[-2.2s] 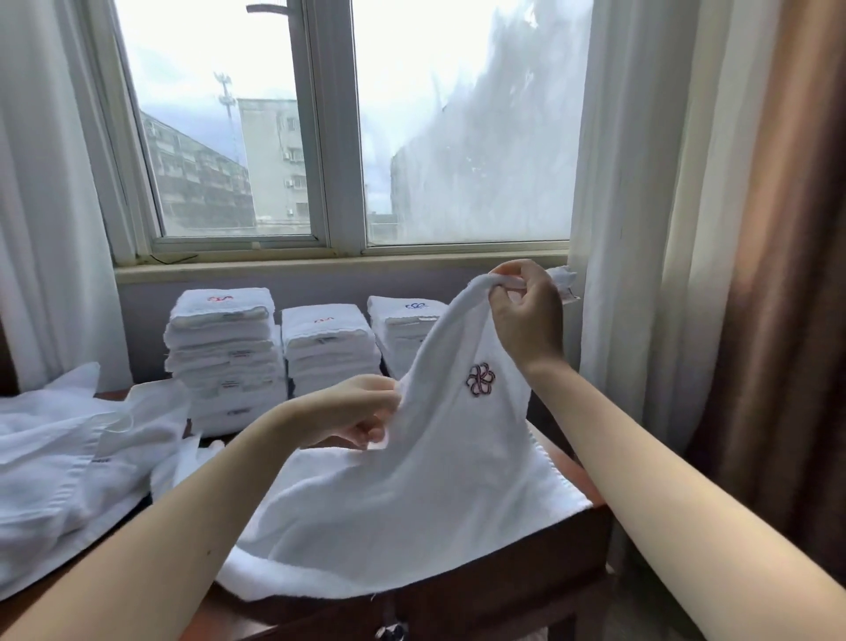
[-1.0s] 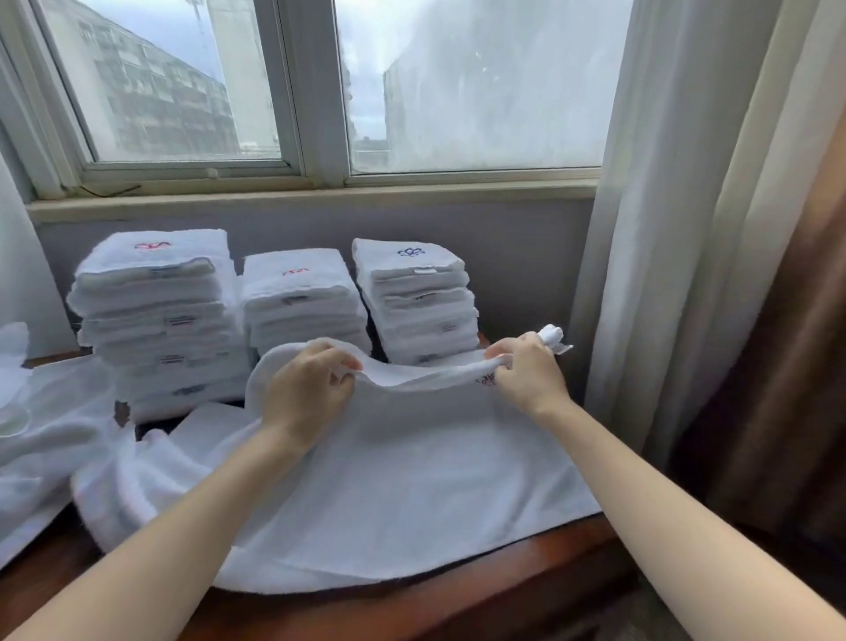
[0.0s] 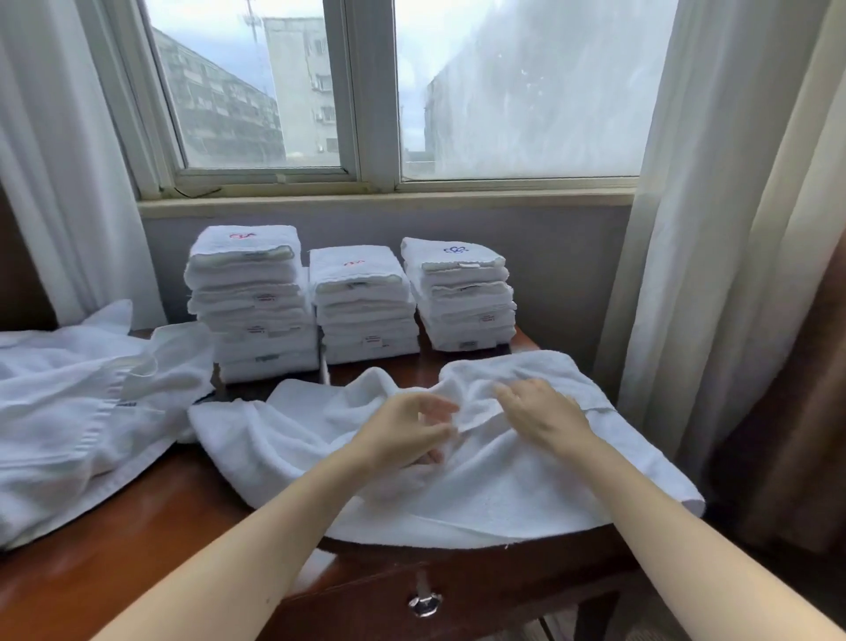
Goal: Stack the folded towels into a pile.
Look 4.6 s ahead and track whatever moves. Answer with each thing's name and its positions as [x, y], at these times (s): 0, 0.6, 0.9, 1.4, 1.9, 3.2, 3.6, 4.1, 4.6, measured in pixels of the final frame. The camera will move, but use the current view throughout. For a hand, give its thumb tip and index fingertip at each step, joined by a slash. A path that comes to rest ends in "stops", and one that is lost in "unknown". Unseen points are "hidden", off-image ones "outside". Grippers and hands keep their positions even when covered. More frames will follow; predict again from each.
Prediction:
white towel with red flower logo: [456, 456] [447, 447] [411, 451] [373, 455] [324, 442] [309, 482] [370, 488] [397, 489] [379, 497]
left hand: [453, 426]/[458, 410] [247, 401]/[256, 401] [222, 431]/[228, 410] [176, 423]/[168, 408] [193, 336]/[194, 350] [42, 380]/[66, 392] [248, 453]/[256, 434] [271, 482]/[276, 437] outside/[259, 602]
right hand: [502, 385]/[504, 413] [304, 388]/[299, 369] [241, 421]/[247, 392] [201, 396]/[188, 395] [200, 296]/[199, 279] [131, 360]/[103, 357] [289, 426]/[274, 424] [324, 488]/[323, 436] [340, 555]/[332, 523]

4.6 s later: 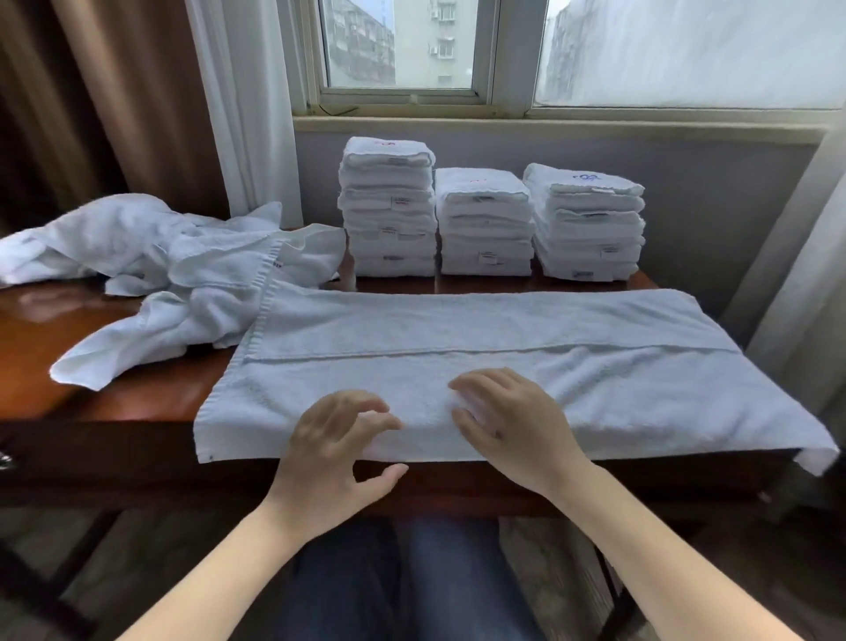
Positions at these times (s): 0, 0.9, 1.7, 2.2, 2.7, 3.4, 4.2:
white towel with red flower logo: [496, 370] [501, 358] [469, 337] [472, 355] [488, 371] [490, 362] [525, 353]
left hand: [401, 461]/[396, 419] [332, 330]/[330, 331] [387, 304]/[406, 292] [422, 333]/[432, 309] [510, 343]/[524, 326] [679, 333]/[663, 337] [698, 318]/[682, 318]
right hand: [458, 406]/[452, 383] [517, 357]/[528, 356] [489, 295]/[482, 296] [486, 307]/[479, 306] [571, 347]/[550, 321] [743, 340]/[711, 323] [760, 333]/[762, 340]

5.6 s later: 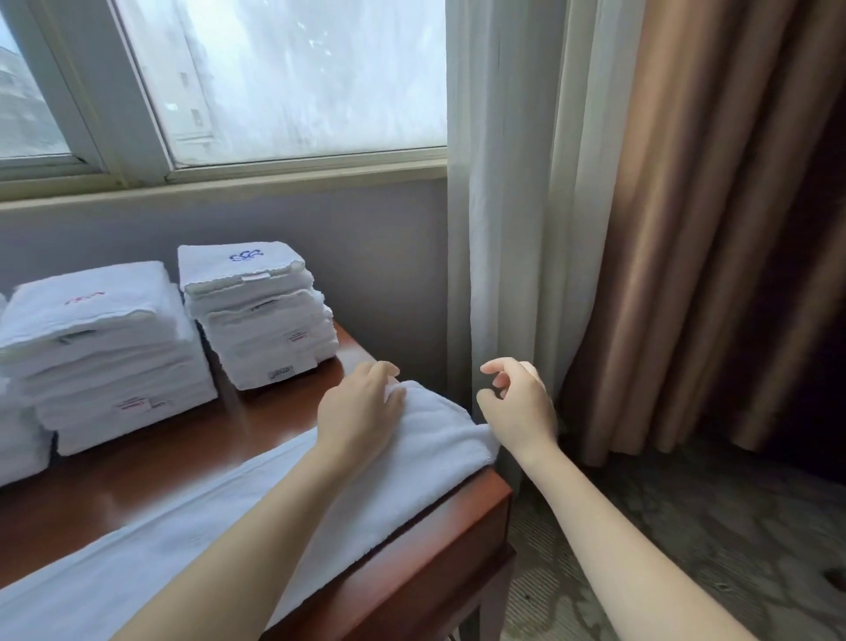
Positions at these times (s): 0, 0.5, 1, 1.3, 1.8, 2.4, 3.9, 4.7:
white towel with red flower logo: [251, 509] [199, 579] [184, 589] [162, 596] [152, 600] [141, 601] [127, 599] [236, 518]
left hand: [397, 382]/[395, 366] [208, 486]/[219, 464] outside outside outside outside outside [117, 553]/[118, 498]
right hand: [490, 394]/[480, 373] [257, 466]/[233, 448] outside outside outside outside outside [172, 508]/[169, 446]

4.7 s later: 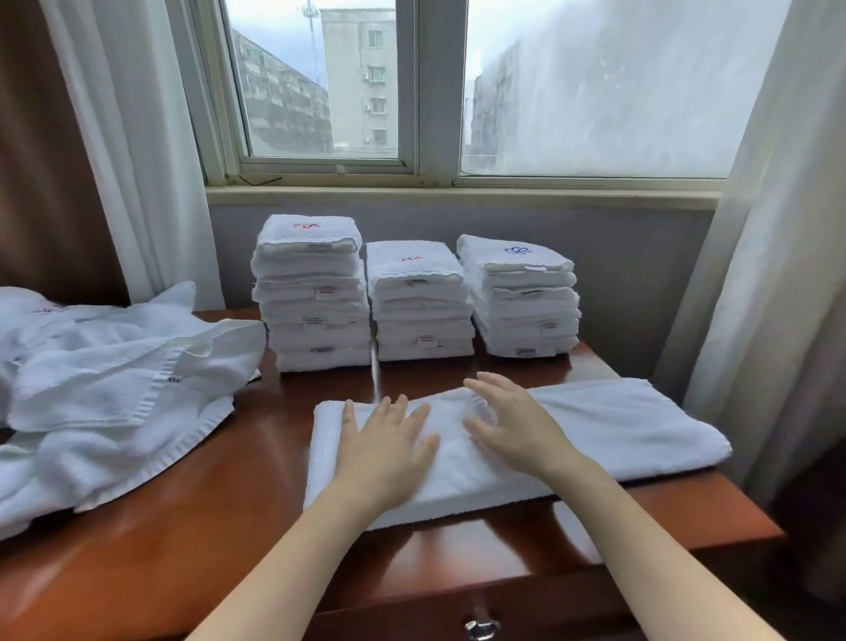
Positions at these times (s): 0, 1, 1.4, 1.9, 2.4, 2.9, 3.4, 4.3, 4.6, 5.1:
white towel with red flower logo: [502, 443] [421, 456] [397, 454] [391, 458] [358, 449] [304, 464] [294, 472] [312, 466] [373, 455] [373, 459]
left hand: [431, 429]/[425, 396] [407, 429]/[401, 398] [545, 440]/[543, 406] [546, 379]/[550, 383] [330, 298]/[375, 304] [268, 419]/[250, 406] [221, 448]/[217, 382] [338, 457]/[302, 414] [336, 447]/[328, 431] [311, 464]/[329, 420]
right hand: [466, 416]/[465, 373] [455, 417]/[441, 390] [574, 412]/[584, 384] [545, 385]/[542, 374] [362, 305]/[376, 273] [311, 417]/[291, 370] [298, 430]/[299, 402] [358, 402]/[344, 387] [408, 427]/[413, 379] [421, 441]/[415, 404]

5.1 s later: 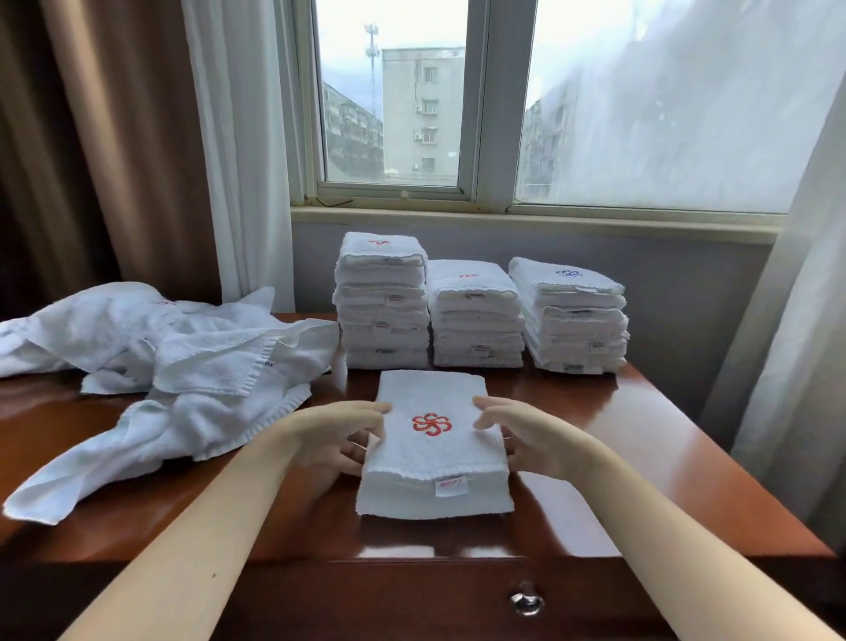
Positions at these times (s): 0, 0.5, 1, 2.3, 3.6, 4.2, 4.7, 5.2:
white towel with red flower logo: [434, 443] [433, 433] [461, 358] [469, 262] stops
white towel with blue flower logo: [205, 397] [205, 397] [205, 397] [205, 397] [205, 397] [255, 444] [318, 401] [489, 420]
left hand: [382, 440]/[394, 408] [385, 457]/[389, 390] [407, 402]/[427, 338] [449, 263]/[459, 254] [232, 417]/[195, 349] [216, 435]/[185, 370] [273, 333]/[287, 290] [422, 341]/[433, 352]
right hand: [476, 432]/[469, 402] [493, 456]/[468, 370] [524, 392]/[501, 299] [508, 269]/[497, 275] [274, 387]/[240, 353] [255, 416]/[259, 398] [336, 308]/[357, 340] [584, 311]/[587, 340]

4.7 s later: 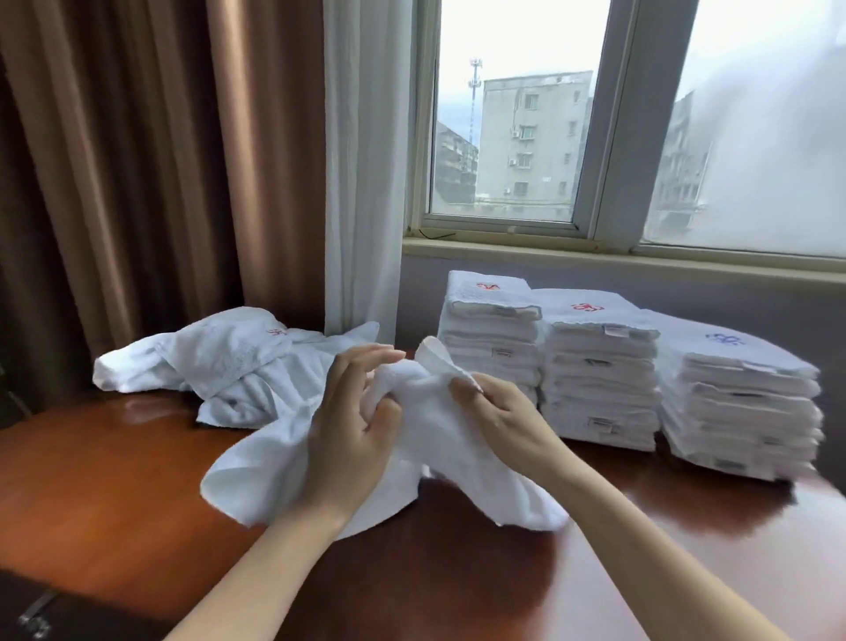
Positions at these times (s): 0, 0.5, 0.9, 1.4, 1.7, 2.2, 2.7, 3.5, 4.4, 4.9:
white towel with blue flower logo: [403, 443] [627, 512] [618, 568] [625, 578] [609, 562] [537, 570] [558, 576] [514, 509] [536, 443] [485, 491]
left hand: [383, 403]/[403, 356] [546, 424]/[558, 438] [649, 514]/[611, 478] [568, 431]/[557, 454] [500, 366]/[494, 383] [377, 391]/[397, 388] [511, 436]/[485, 441] [508, 551]/[506, 474] [507, 318]/[471, 312] [448, 391]/[469, 379]
right hand: [451, 376]/[471, 415] [782, 416]/[793, 463] [733, 494]/[792, 418] [635, 514]/[619, 430] [567, 437]/[564, 416] [483, 420]/[491, 435] [521, 414]/[530, 402] [525, 554]/[525, 458] [701, 329]/[717, 262] [590, 388]/[576, 365]

